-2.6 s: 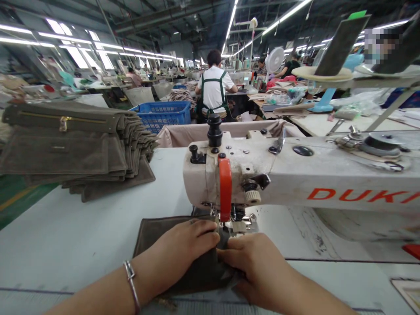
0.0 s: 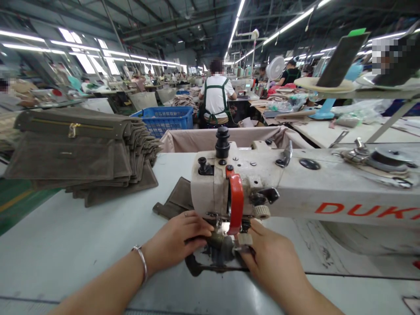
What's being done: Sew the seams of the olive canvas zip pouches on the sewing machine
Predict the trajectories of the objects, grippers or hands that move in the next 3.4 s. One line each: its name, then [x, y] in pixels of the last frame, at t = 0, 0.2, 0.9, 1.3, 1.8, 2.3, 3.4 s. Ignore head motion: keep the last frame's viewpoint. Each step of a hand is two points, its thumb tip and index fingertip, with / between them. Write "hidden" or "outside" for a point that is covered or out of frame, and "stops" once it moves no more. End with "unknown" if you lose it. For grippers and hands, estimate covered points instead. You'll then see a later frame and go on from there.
pink thread snips: [245, 250] [247, 266] [239, 262] [237, 252] [236, 252] [236, 249] [235, 246]
left hand: [208, 240]/[214, 238] [213, 245]/[219, 245] [216, 238]/[222, 241] [215, 232]/[220, 236] [215, 230]/[219, 236] [216, 232]/[221, 233] [216, 232]/[221, 233]
right hand: [248, 245]/[242, 245] [243, 250]/[235, 250] [246, 253]/[226, 244] [246, 248]/[227, 237] [243, 244]/[227, 236] [239, 244]/[227, 236] [239, 244]/[227, 235]

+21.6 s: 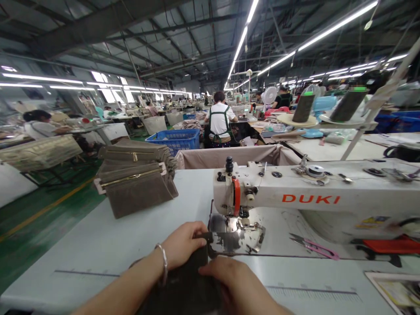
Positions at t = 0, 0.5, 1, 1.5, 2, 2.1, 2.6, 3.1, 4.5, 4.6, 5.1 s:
olive canvas zip pouch: [187, 282] [201, 235] [201, 235] [201, 237] [200, 236] [201, 236] [201, 237] [203, 234] [203, 227] stops
pink thread snips: [315, 248] [315, 248] [315, 248] [315, 248] [315, 248] [315, 248] [315, 248] [315, 248] [315, 248] [315, 248] [289, 244]
right hand: [215, 281]/[199, 277] [232, 244]/[224, 240] [234, 248]/[224, 241] [236, 249]/[225, 241] [235, 250]/[225, 242] [235, 250]/[225, 242] [264, 250]/[239, 242] [244, 254]/[235, 250] [248, 252]/[236, 252] [247, 252]/[235, 250] [291, 246]/[283, 238]

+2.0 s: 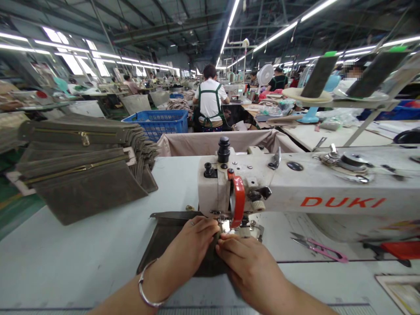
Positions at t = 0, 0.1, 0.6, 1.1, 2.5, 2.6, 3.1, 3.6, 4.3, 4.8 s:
olive canvas zip pouch: [184, 243] [184, 243] [185, 244] [186, 242] [187, 233] [187, 233] [187, 231] stops
pink thread snips: [320, 249] [320, 249] [320, 249] [320, 249] [320, 249] [320, 249] [294, 248] [263, 248] [262, 242] [261, 238]
left hand: [210, 237]/[223, 233] [210, 237]/[222, 234] [215, 258]/[222, 232] [206, 245]/[220, 233] [218, 250]/[225, 251] [219, 248]/[224, 247] [214, 258]/[224, 250] [218, 243]/[221, 245] [219, 240]/[223, 246] [215, 250]/[216, 257]
right hand: [228, 258]/[215, 249] [228, 258]/[215, 249] [264, 260]/[234, 251] [239, 265]/[228, 260] [244, 264]/[229, 265] [243, 263]/[228, 261] [295, 251]/[284, 240] [261, 254]/[253, 249] [238, 245]/[230, 247] [258, 244]/[251, 238]

